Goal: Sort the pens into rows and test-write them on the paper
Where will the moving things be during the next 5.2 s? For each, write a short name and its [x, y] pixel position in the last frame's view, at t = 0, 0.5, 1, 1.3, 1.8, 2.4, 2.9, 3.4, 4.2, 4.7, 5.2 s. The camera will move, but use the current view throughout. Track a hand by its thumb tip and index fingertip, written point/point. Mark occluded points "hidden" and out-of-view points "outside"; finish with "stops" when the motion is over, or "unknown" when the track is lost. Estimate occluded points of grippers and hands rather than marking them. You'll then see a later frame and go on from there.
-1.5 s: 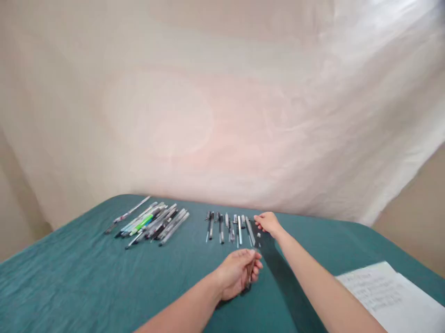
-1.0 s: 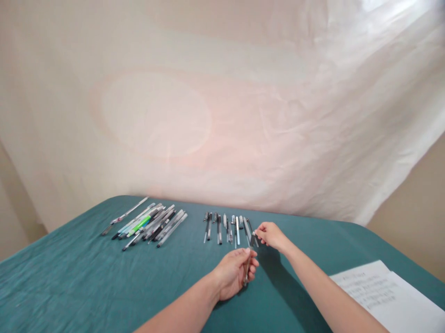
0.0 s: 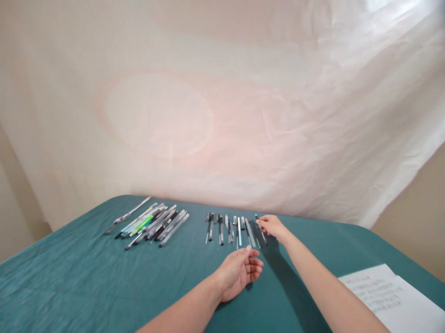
frosted grey pen barrel: [175, 229] [175, 229] [175, 229] [175, 229] [175, 229] [175, 229] [175, 229] [175, 229] [183, 225] [254, 271] [260, 277]
frosted pen cap: [186, 217] [186, 217] [186, 217] [186, 217] [186, 217] [186, 217] [186, 217] [186, 217] [190, 217] [263, 244] [267, 246]
small black pen end plug: hidden hidden hidden hidden hidden hidden hidden hidden hidden [242, 301] [250, 306]
left hand: [248, 244]/[257, 254] [250, 247]/[258, 255] [251, 247]/[258, 255] [250, 246]/[257, 255] [251, 247]/[258, 256] [248, 247]/[258, 255] [251, 249]/[258, 257] [222, 223]/[222, 228] [187, 222]/[186, 223] [262, 254]/[262, 257] [267, 251]/[268, 260]
right hand: [257, 221]/[259, 225] [256, 221]/[256, 223] [251, 221]/[248, 221] [250, 221]/[248, 222] [252, 221]/[250, 221] [242, 228]/[241, 231] [249, 224]/[245, 226] [254, 245]/[256, 252] [248, 266]/[250, 274] [269, 240]/[261, 250] [267, 241]/[266, 252]

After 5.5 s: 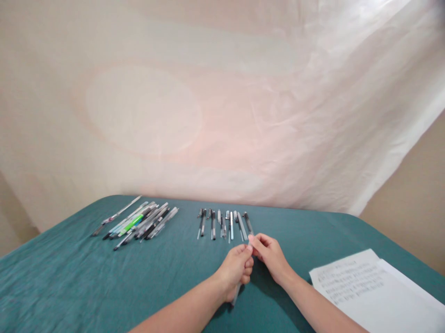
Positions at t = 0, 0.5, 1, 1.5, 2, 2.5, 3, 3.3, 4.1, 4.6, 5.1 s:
frosted grey pen barrel: [242, 275] [241, 276] [241, 276] [240, 276] [239, 275] [241, 279] [243, 275] [243, 272] [243, 270] [242, 267] [246, 262]
frosted pen cap: [251, 241] [250, 241] [249, 241] [249, 243] [250, 243] [255, 240] [253, 218] [250, 215] stops
small black pen end plug: [233, 305] [233, 306] [233, 306] [230, 309] [228, 307] [229, 311] [237, 304] [238, 303] [242, 300] [242, 295] [243, 287]
left hand: [254, 244]/[253, 255] [254, 244]/[252, 255] [253, 243]/[252, 256] [252, 244]/[252, 255] [251, 246]/[252, 256] [255, 245]/[256, 258] [251, 251]/[257, 253] [251, 250]/[255, 251] [248, 246]/[253, 248] [246, 241]/[252, 244] [250, 243]/[260, 250]
right hand: [252, 238]/[254, 250] [252, 239]/[255, 251] [251, 238]/[254, 250] [250, 239]/[254, 253] [250, 239]/[254, 253] [258, 232]/[259, 245] [253, 212]/[255, 215] [251, 211]/[253, 214] [260, 213]/[259, 214] [255, 222]/[254, 226] [251, 231]/[252, 237]

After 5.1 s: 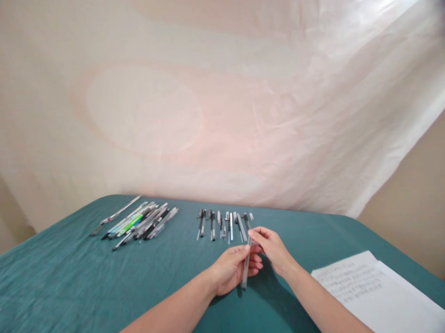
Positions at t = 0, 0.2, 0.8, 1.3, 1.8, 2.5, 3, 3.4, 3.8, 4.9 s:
frosted grey pen barrel: [247, 263] [254, 263] [228, 233] [227, 233] [226, 234] [227, 234] [228, 234] stops
small black pen end plug: [243, 289] [255, 291] [247, 239] [248, 239] [247, 239] [247, 239] [248, 240] [250, 240] stops
left hand: [250, 245]/[260, 251] [257, 252]/[263, 258] [232, 231]/[234, 231] [232, 230]/[235, 233] [230, 230]/[235, 234] [231, 230]/[234, 235] stops
right hand: [252, 232]/[252, 238] [254, 230]/[253, 236] [251, 234]/[248, 248] [251, 234]/[250, 248] [250, 237]/[250, 246] stops

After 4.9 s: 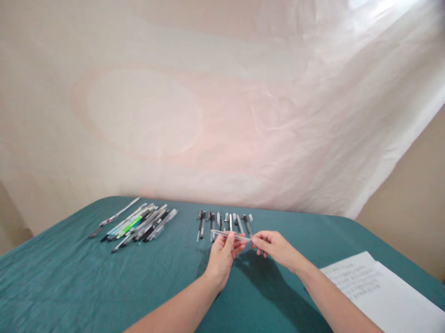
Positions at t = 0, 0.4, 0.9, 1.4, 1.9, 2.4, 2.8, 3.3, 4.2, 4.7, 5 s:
frosted grey pen barrel: [231, 236] [231, 235] [231, 236] [230, 236] [230, 235] [229, 236] [229, 237] [229, 235] [232, 236] [232, 237] [220, 234]
small black pen end plug: [252, 240] [252, 240] [254, 241] [256, 226] [253, 222] stops
thin pen ink refill: hidden hidden hidden hidden hidden hidden hidden hidden hidden [252, 249] [265, 245]
left hand: [234, 233]/[236, 234] [234, 233]/[237, 234] [233, 233]/[236, 235] [231, 231]/[234, 235] [231, 232]/[234, 235] [231, 232]/[235, 236] [232, 232]/[235, 236] [231, 232]/[234, 236] [235, 234]/[239, 237] [235, 234]/[238, 238] [223, 230]/[227, 235]
right hand: [254, 239]/[251, 245] [252, 245]/[250, 244] [255, 244]/[253, 242] [258, 226]/[258, 226] [254, 220]/[256, 226] [254, 224]/[255, 227] [253, 222]/[255, 226] [252, 226]/[251, 233] [254, 248]/[254, 251] [257, 255]/[255, 253] [285, 252]/[284, 254]

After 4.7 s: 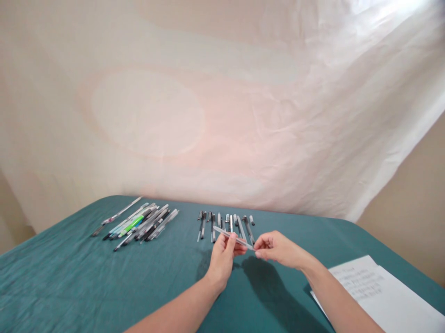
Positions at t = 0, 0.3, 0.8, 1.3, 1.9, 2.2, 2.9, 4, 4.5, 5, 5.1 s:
frosted grey pen barrel: [233, 238] [221, 235] [232, 238] [233, 239] [239, 243] [248, 253] [259, 232] stops
thin pen ink refill: [254, 250] [266, 246] [265, 230] [259, 234] [255, 236] stops
left hand: [235, 235]/[238, 239] [224, 231]/[227, 235] [233, 233]/[237, 240] [236, 234]/[240, 241] [241, 238]/[245, 246] [252, 251]/[252, 260] [244, 244]/[251, 254] [244, 246]/[253, 254] [174, 217]/[176, 215] [162, 215]/[159, 217] [163, 216]/[159, 215]
right hand: [257, 257]/[256, 254] [285, 254]/[284, 255] [274, 243]/[274, 245] [263, 246]/[263, 244] [254, 236]/[253, 243] [247, 239]/[247, 245] [255, 221]/[258, 227] [299, 277]/[313, 288] [302, 282]/[316, 299] [310, 289]/[323, 307] [308, 285]/[321, 304]

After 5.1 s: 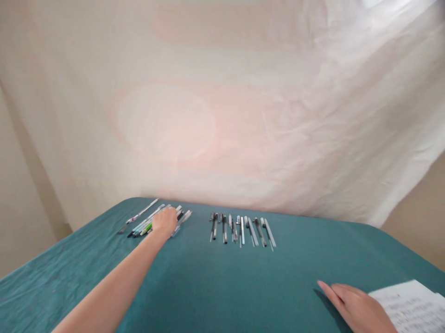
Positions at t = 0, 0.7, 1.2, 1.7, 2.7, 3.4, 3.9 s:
clear capped pen with dark ink: [168, 223] [233, 250] [265, 263] [263, 263] stops
left hand: [179, 216]/[175, 215] [238, 238]/[239, 239] [273, 259]/[269, 263] [267, 259]/[265, 267] [264, 253]/[267, 266] [263, 251]/[267, 263] [262, 249]/[268, 262]
right hand: [323, 289]/[338, 309] [262, 237]/[256, 245] [275, 236]/[277, 248] [274, 238]/[279, 251] [276, 237]/[273, 242] [275, 239]/[271, 240] [274, 239]/[269, 239]

